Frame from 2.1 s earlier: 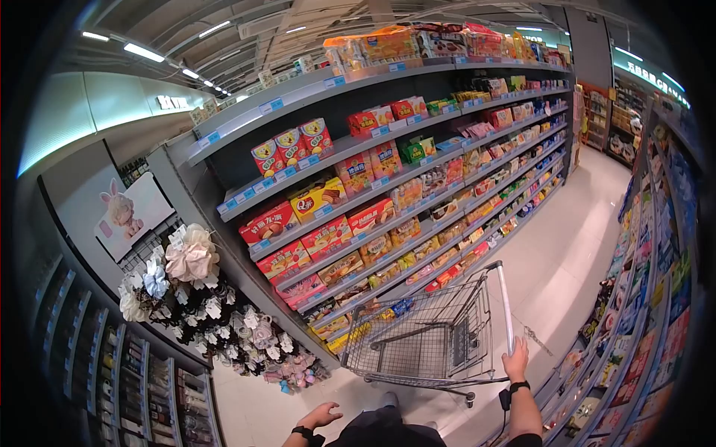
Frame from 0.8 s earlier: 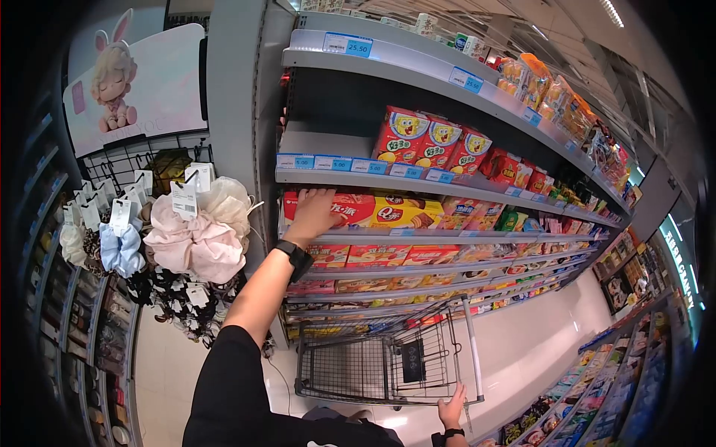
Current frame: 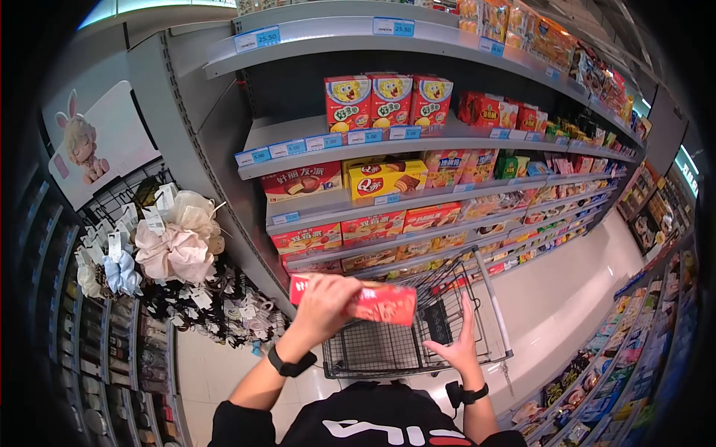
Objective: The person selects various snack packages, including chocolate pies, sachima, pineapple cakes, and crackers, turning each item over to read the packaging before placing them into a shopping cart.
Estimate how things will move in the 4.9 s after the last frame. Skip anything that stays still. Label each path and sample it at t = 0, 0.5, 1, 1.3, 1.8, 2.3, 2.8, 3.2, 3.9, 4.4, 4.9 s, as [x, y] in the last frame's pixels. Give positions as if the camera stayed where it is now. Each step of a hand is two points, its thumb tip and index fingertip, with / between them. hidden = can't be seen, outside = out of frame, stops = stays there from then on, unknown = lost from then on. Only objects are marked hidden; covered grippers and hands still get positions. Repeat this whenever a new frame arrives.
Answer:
red chocolate pie box: [354, 298] [402, 323] [415, 335] [423, 334] [410, 331] [393, 327] [403, 326] [403, 346] [396, 351] [402, 347] [414, 347]
left hand: [355, 308]/[360, 285] [368, 325]/[341, 289] [395, 348]/[354, 303] [409, 370]/[381, 312] [411, 350]/[388, 301] [403, 366]/[388, 335] [368, 364]/[352, 332] [373, 367]/[357, 345] [372, 365]/[344, 329] [348, 352]/[345, 338] [381, 360]/[361, 332]
right hand: [426, 343]/[463, 299] [447, 323]/[439, 305] [466, 320]/[462, 299] [461, 324]/[464, 299] [456, 332]/[464, 287] [465, 308]/[447, 296] [464, 308]/[455, 293] [443, 345]/[454, 310] [450, 338]/[442, 308] [453, 315]/[434, 319] [462, 323]/[443, 316]

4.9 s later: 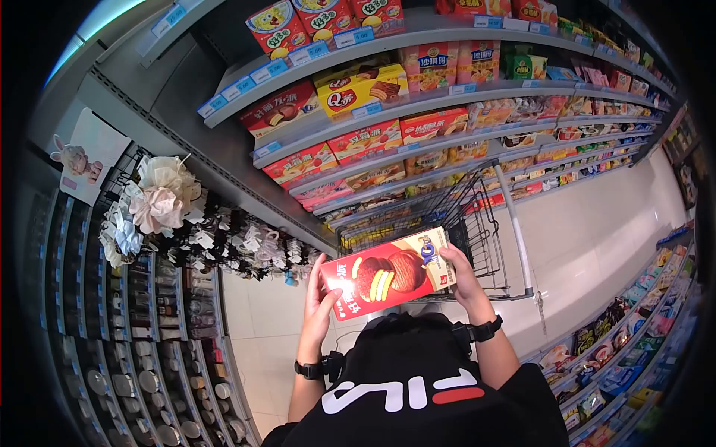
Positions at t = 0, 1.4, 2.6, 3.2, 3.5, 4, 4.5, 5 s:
metal shopping cart: [431, 229] [431, 229] [421, 254] [413, 260] [414, 262] [422, 263] [417, 246] [423, 252]
red chocolate pie box: [388, 274] [363, 270] [366, 260] [378, 288] stops
left hand: [339, 287]/[321, 256] [331, 262]/[345, 255] [345, 270]/[342, 271] [346, 279]/[344, 280] [347, 284]/[345, 286] [349, 293]/[345, 291] [336, 272]/[333, 265] [280, 115]/[263, 97]
right hand: [443, 249]/[428, 239] [379, 284]/[385, 258] [378, 265]/[375, 253] [384, 290]/[384, 280] [391, 292]/[399, 285] [405, 311]/[410, 306] [414, 311]/[424, 299] [413, 317]/[422, 302]

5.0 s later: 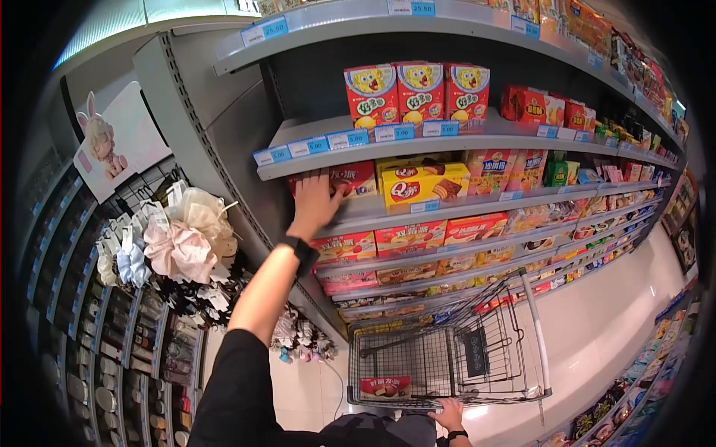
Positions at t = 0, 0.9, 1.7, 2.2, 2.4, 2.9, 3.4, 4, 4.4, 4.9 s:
metal shopping cart: [442, 352] [458, 353] [448, 357] [458, 350] stops
yellow Q chocolate cake box: [425, 184] [425, 184] [431, 188] [421, 346] [419, 374] [424, 373] [414, 396] [387, 397] [395, 415] [496, 421]
left hand: [341, 191]/[326, 165] [360, 188]/[340, 172] [402, 202]/[404, 172] [372, 346]/[355, 324] [375, 359]/[367, 340] [357, 381]/[360, 338] [358, 398]/[363, 370] [334, 418]/[314, 413] [344, 416]/[338, 391] outside/[448, 427]
right hand: [427, 414]/[437, 401] [433, 412]/[439, 401] [469, 411]/[477, 400] [487, 371]/[501, 343] [495, 363]/[478, 337] [489, 370]/[479, 351] [477, 411]/[491, 369] [431, 412]/[463, 386] [449, 427]/[469, 392] [551, 413]/[542, 394]

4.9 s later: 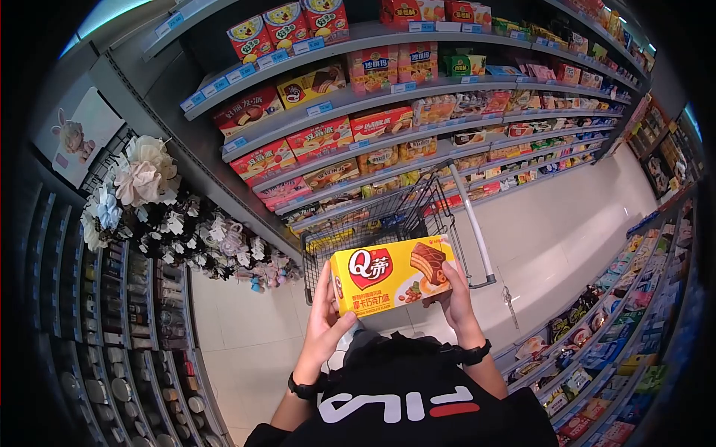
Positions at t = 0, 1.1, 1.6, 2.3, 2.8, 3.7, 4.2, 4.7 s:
yellow Q chocolate cake box: [394, 275] [372, 300] [357, 310] [303, 275] [377, 259] [385, 281] [389, 269] [394, 255]
left hand: [354, 312]/[324, 264] [379, 317]/[402, 314] [295, 318]/[303, 300] [282, 284]/[283, 273] [297, 319]/[292, 304] [315, 334]/[307, 331] [318, 317]/[310, 315] [321, 291]/[315, 287]
right hand: [447, 264]/[440, 248] [451, 351]/[423, 322] [401, 334]/[401, 296] [332, 270]/[340, 255] [381, 264]/[401, 255] [393, 283]/[406, 278] [405, 269]/[405, 272] [404, 243]/[403, 243]

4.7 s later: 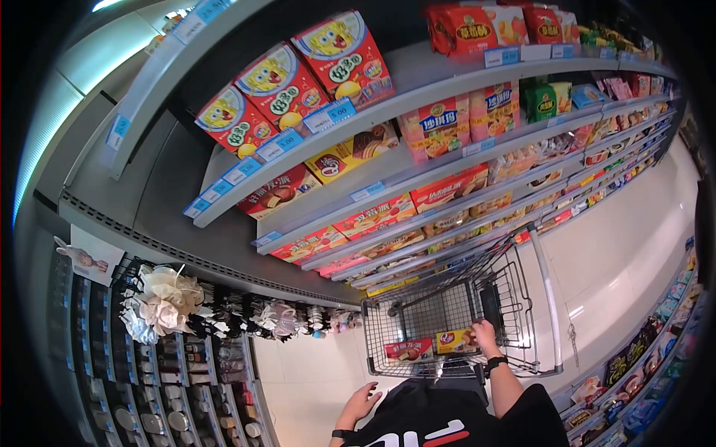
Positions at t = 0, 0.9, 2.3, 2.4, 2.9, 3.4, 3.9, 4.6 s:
pink sachima twin pack: [436, 129] [439, 128] [485, 363] [468, 369] [425, 405] outside outside outside
left hand: [381, 393]/[375, 383] [426, 126]/[394, 110] [459, 402]/[426, 365] [441, 413]/[396, 360] [385, 432]/[387, 397] outside/[362, 435] outside/[363, 436] [362, 446]/[384, 437]
right hand: [474, 325]/[473, 322] [521, 343]/[525, 334] [475, 382]/[491, 342] [462, 408]/[473, 371] [446, 429]/[445, 399] outside/[433, 444] outside outside

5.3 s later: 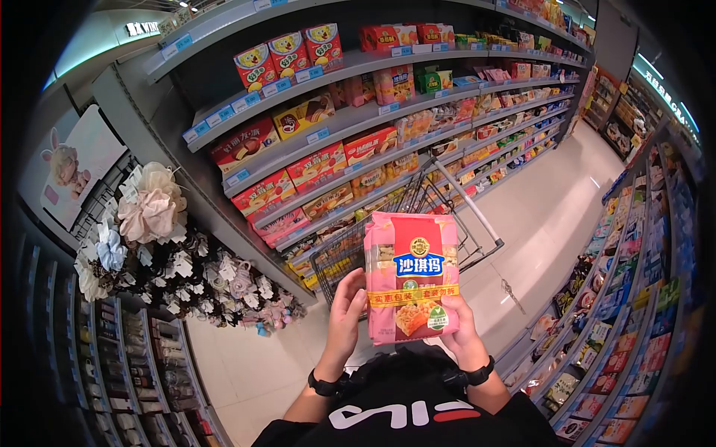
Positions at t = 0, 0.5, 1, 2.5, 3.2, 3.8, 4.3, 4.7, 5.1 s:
pink sachima twin pack: [412, 277] [426, 273] [401, 266] [363, 265] [341, 278] stops
left hand: [362, 290]/[356, 267] [390, 314]/[394, 285] [379, 293]/[373, 270] [340, 369]/[343, 372] unknown
right hand: [443, 299]/[430, 279] [434, 283]/[413, 279] [423, 280]/[428, 259] [364, 264]/[368, 256] unknown

